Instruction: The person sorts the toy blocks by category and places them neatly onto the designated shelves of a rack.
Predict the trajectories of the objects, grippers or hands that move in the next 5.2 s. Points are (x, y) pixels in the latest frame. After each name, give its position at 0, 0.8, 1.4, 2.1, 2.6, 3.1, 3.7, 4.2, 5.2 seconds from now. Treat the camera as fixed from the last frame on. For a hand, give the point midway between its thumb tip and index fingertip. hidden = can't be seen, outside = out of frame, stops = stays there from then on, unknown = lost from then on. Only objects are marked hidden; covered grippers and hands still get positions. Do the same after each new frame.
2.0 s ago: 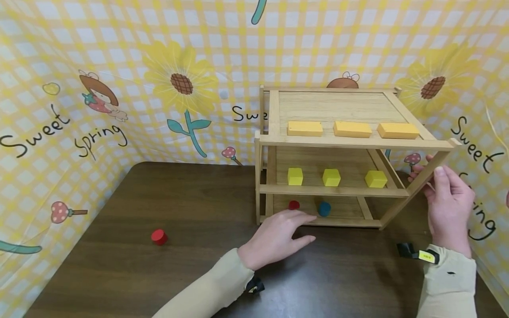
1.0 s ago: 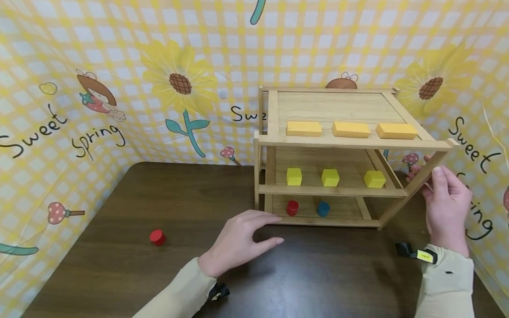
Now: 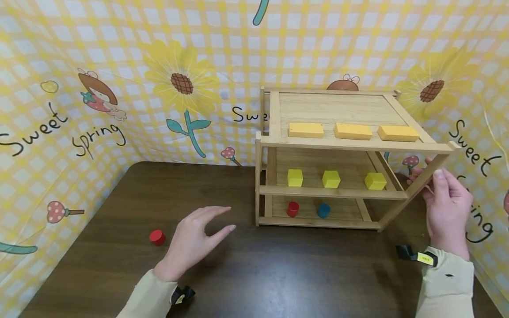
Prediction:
red cylinder block: (157, 237) hidden hidden (156, 236) (157, 236) (160, 231) (165, 226) (172, 223) (188, 221)
left hand: (225, 217) (185, 208) (169, 213) (157, 232) (156, 235) (158, 230) (163, 224) (169, 222) (184, 220)

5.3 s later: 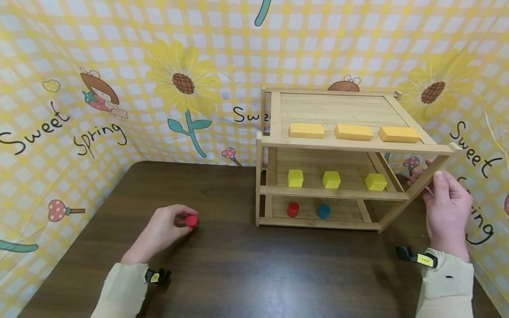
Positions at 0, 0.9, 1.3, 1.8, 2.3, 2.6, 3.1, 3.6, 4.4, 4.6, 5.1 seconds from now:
red cylinder block: (192, 221) (211, 224) (218, 225) (226, 227) (235, 229) (242, 230) (257, 235) (276, 242) (302, 247) (306, 248) (319, 250)
left hand: (187, 220) (207, 223) (214, 225) (222, 227) (231, 230) (238, 231) (251, 235) (272, 243) (297, 248) (301, 249) (313, 251)

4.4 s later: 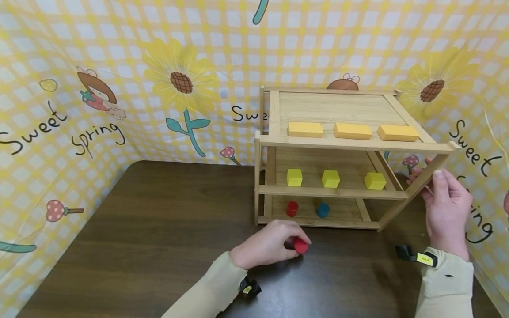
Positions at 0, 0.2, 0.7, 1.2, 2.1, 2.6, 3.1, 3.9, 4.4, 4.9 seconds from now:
red cylinder block: (301, 246) (305, 247) (318, 250) (332, 241) (351, 228) (355, 218) (357, 210) (360, 211) stops
left hand: (296, 247) (300, 249) (313, 250) (326, 243) (343, 229) (348, 219) (348, 211) (349, 210) (357, 211) (352, 214)

